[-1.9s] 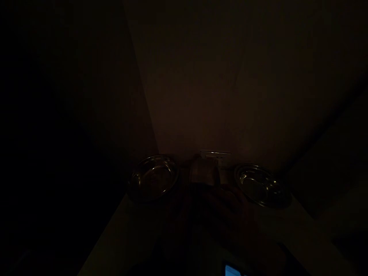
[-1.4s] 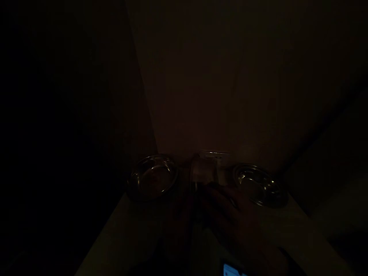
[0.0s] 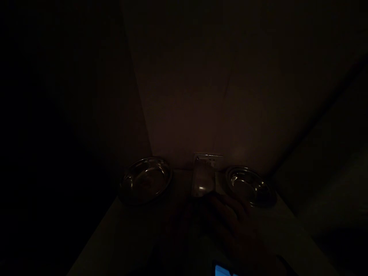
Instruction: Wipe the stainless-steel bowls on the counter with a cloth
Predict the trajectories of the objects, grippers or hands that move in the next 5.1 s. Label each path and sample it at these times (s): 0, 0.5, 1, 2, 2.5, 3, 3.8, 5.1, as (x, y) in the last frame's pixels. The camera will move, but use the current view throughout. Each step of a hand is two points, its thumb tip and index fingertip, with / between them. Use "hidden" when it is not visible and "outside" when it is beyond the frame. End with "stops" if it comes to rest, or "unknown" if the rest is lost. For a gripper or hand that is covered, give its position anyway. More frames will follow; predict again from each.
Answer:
stainless-steel bowl: (203, 184) (201, 186) (203, 186) (206, 186) (206, 187) (210, 187) (209, 187) (201, 187)
dark cloth: (207, 213) (204, 214) (211, 210) (217, 209) (223, 207) (212, 214) (211, 215) (208, 211)
left hand: (188, 203)/(192, 195) (189, 202)/(192, 192) (189, 203)/(192, 194) (192, 207)/(195, 197) (196, 209)/(198, 198) unknown
right hand: (216, 221)/(201, 207) (216, 217)/(205, 204) (218, 212)/(208, 198) (219, 205)/(211, 187) (223, 202)/(215, 186) (214, 212)/(204, 197) (215, 220)/(200, 209) (213, 213)/(201, 200)

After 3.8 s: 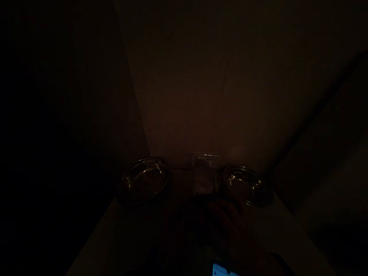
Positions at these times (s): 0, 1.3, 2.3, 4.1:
stainless-steel bowl: (205, 187) (198, 187) (196, 185) (200, 185)
dark cloth: (207, 215) (203, 212) (206, 208) (218, 203)
left hand: (190, 205)/(192, 196) (187, 205)/(190, 195) (182, 202)/(184, 192) (194, 188)/(193, 179)
right hand: (210, 220)/(195, 209) (209, 213)/(196, 201) (214, 205)/(203, 194) (217, 184)/(208, 173)

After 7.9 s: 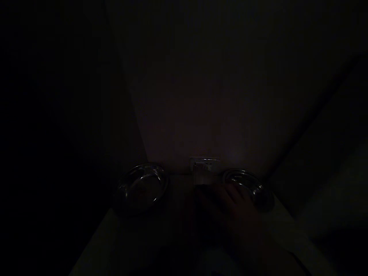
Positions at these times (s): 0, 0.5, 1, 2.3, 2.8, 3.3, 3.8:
dark cloth: (210, 213) (210, 211) (205, 214) (215, 213) (212, 215) (209, 215) (220, 211)
left hand: (199, 200)/(197, 188) (199, 206)/(201, 195) (196, 196)/(194, 185) (187, 196)/(193, 191) (193, 198)/(191, 187) (191, 196)/(191, 187) (194, 203)/(199, 194)
right hand: (208, 206)/(195, 192) (213, 202)/(199, 187) (200, 211)/(191, 204) (215, 198)/(203, 185) (217, 199)/(202, 187) (216, 207)/(200, 198) (225, 199)/(207, 187)

